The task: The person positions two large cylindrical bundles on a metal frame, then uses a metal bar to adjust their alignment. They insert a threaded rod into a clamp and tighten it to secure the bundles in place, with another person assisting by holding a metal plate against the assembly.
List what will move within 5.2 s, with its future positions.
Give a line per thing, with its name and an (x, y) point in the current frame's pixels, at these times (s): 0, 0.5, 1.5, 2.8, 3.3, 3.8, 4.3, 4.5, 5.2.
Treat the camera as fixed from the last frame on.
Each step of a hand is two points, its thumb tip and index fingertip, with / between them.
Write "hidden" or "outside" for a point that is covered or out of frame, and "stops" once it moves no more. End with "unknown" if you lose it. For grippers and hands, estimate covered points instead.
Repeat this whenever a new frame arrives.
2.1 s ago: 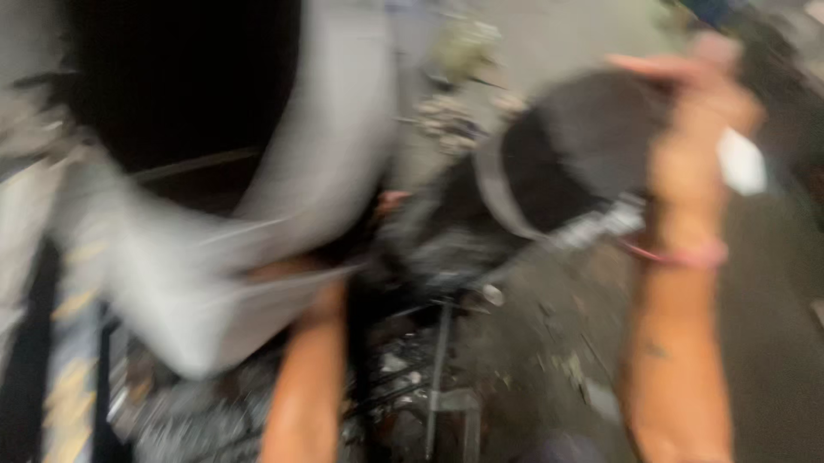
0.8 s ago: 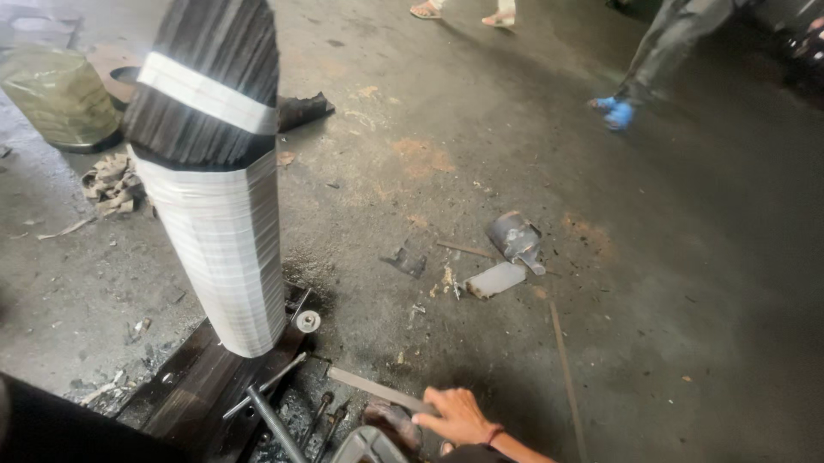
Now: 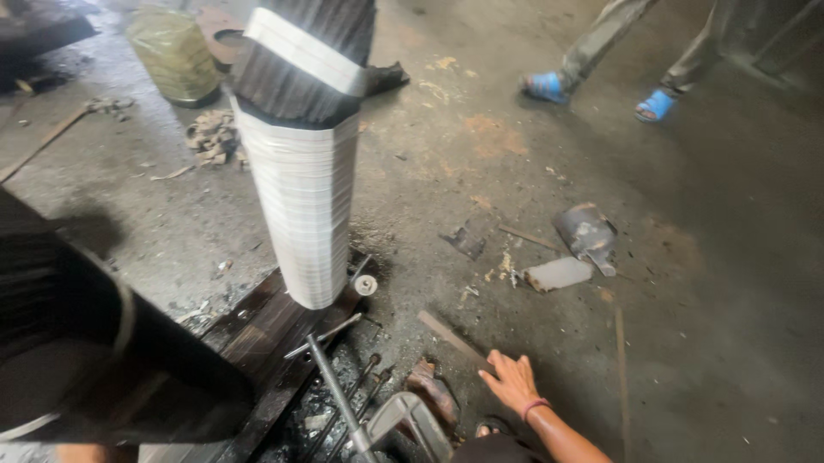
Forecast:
flat metal strip: (466, 349) (468, 348) (465, 368) stops
large metal C-clamp: (384, 418) (384, 418) (391, 416) (407, 439) (476, 430) (472, 441) (466, 427) (470, 423) (460, 424)
left hand: (108, 375)/(125, 364) (126, 365)/(143, 354) (116, 373)/(133, 354) outside outside outside (485, 434)/(485, 417) (494, 431)/(489, 417) (506, 446)/(476, 448)
right hand: (475, 368)/(487, 356) (479, 366)/(491, 355) (411, 408)/(414, 405) (361, 355)/(363, 377) (517, 342)/(502, 358) (515, 378)/(509, 372) (459, 409)/(457, 359) (491, 407)/(456, 352) (478, 360)/(460, 332)

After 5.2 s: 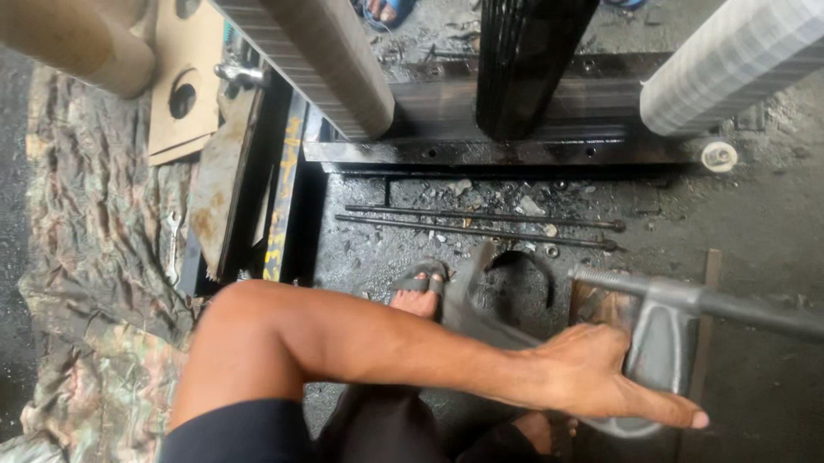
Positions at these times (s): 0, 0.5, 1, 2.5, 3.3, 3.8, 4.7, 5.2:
large metal C-clamp: (659, 354) (521, 263) (472, 231) (466, 240) (470, 237) (464, 231) (483, 210) (466, 217)
left hand: (678, 421)/(628, 383) (529, 300)/(502, 281) (461, 256)/(448, 231) (458, 260)/(473, 225) (459, 259)/(473, 228) (451, 237)/(479, 210) (474, 207)/(494, 195) (456, 219)/(480, 204)
right hand: (780, 350)/(788, 310) (645, 364)/(667, 359) (540, 349)/(518, 337) (547, 348)/(570, 341) (486, 409)/(538, 335) (456, 413)/(482, 332) (486, 354)/(536, 302) (671, 207)/(710, 204)

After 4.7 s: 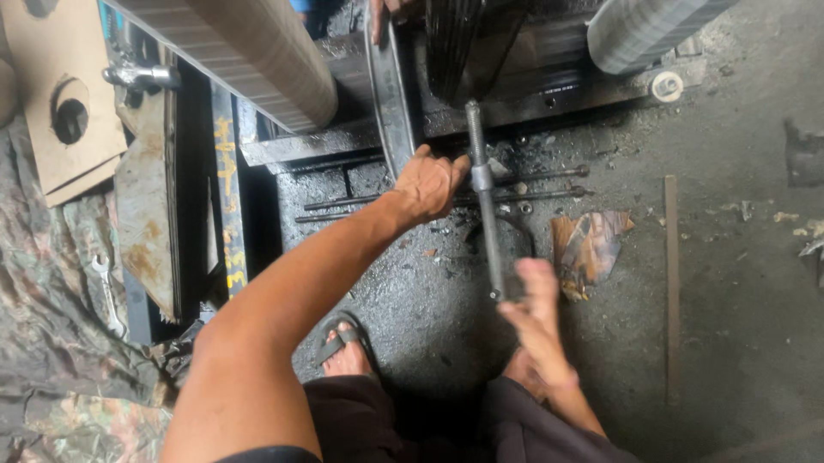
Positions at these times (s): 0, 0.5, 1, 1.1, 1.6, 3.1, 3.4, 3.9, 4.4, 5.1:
large metal C-clamp: (451, 183) (433, 192) (446, 192) (448, 193) (453, 192) (454, 189) (456, 189) (451, 189) stops
round metal clamp pad: (666, 86) (666, 86) (659, 87) (663, 91) (489, 99) (471, 90) stops
left hand: (439, 180)/(456, 165) (423, 197)/(444, 176) (432, 202)/(455, 173) (430, 198)/(459, 170) (443, 188)/(466, 161) (450, 185)/(461, 167) (454, 183)/(462, 165) (434, 190)/(459, 157) stops
right hand: (485, 326)/(519, 263) (629, 145)/(662, 136) (656, 77)/(688, 70) (656, 77)/(693, 70) (491, 107)/(500, 92) (468, 78)/(476, 81) (466, 78)/(465, 92) (474, 79)/(460, 98) (474, 80)/(457, 96) (511, 139)/(502, 139)

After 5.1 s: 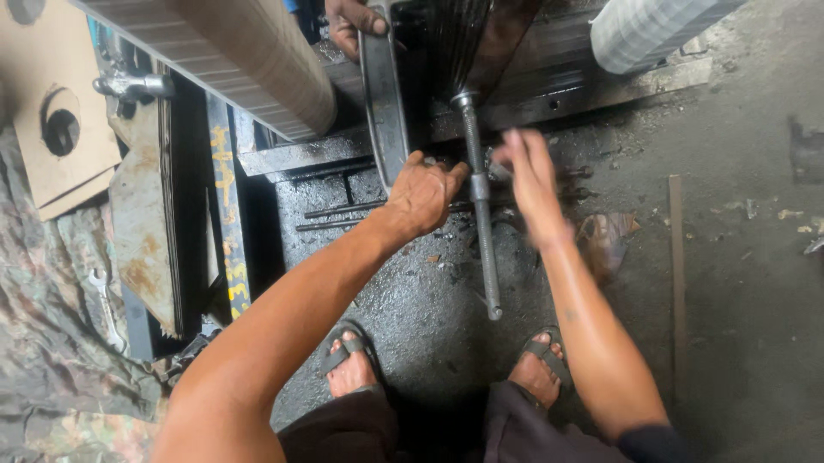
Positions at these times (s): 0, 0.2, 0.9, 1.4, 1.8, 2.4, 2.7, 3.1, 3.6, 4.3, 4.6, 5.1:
left hand: (435, 189)/(462, 162) (434, 188)/(463, 159) (438, 188)/(461, 162) (446, 188)/(469, 152) (434, 181)/(462, 150) (447, 198)/(463, 157) (442, 178)/(463, 151) (440, 176)/(460, 158) (450, 178)/(468, 160) (441, 176)/(462, 158) (439, 182)/(461, 158) (457, 170)/(469, 154)
right hand: (515, 142)/(505, 142) (502, 276)/(512, 248) (435, 370)/(437, 289) (492, 312)/(549, 268) (470, 382)/(505, 283) (440, 364)/(433, 292) (437, 414)/(435, 308) (495, 320)/(514, 270) (447, 290)/(409, 326) (584, 297)/(583, 316) (545, 312)/(586, 286) (450, 334)/(420, 364)

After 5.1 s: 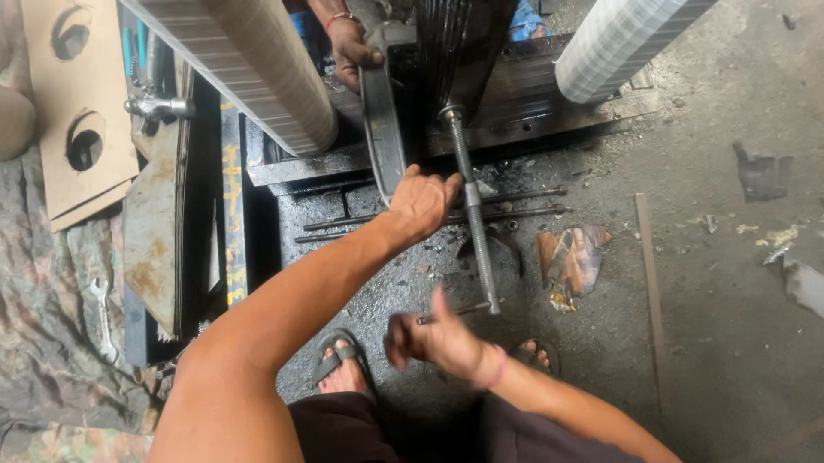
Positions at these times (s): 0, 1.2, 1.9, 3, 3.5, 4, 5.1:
left hand: (444, 186)/(455, 174) (441, 198)/(443, 185) (455, 191)/(458, 183) (444, 198)/(445, 191) (437, 198)/(444, 188) (437, 202)/(443, 191) (431, 317)/(470, 300)
right hand: (436, 321)/(408, 358) (481, 248)/(485, 261) (443, 326)/(449, 291) (499, 274)/(526, 284) (513, 250)/(518, 262) (498, 247)/(503, 258) (496, 267)/(444, 268)

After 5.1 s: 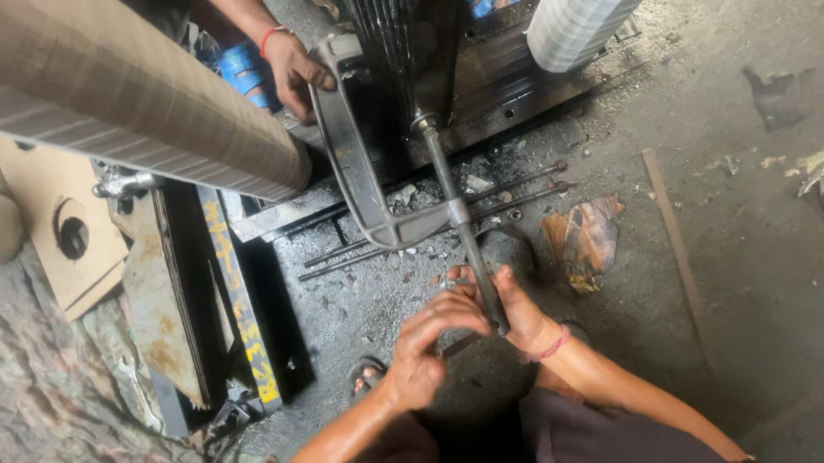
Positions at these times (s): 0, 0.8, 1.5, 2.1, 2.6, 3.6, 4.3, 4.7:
large metal C-clamp: (422, 225) (424, 227) (437, 222) (427, 217) (443, 227) (427, 227) (445, 237) (449, 235)
left hand: (442, 368)/(483, 326) (690, 314)/(667, 289) (488, 320)/(477, 333) (473, 331)/(446, 353) (426, 337)/(466, 342) (550, 324)/(522, 322) (493, 330)/(495, 331) (487, 328)/(481, 328)
right hand: (505, 273)/(452, 279) (522, 249)/(470, 265) (461, 300)/(495, 224) (458, 292)/(466, 246) (482, 295)/(497, 294) (595, 237)/(551, 225) (468, 334)/(469, 281) (496, 348)/(475, 308)

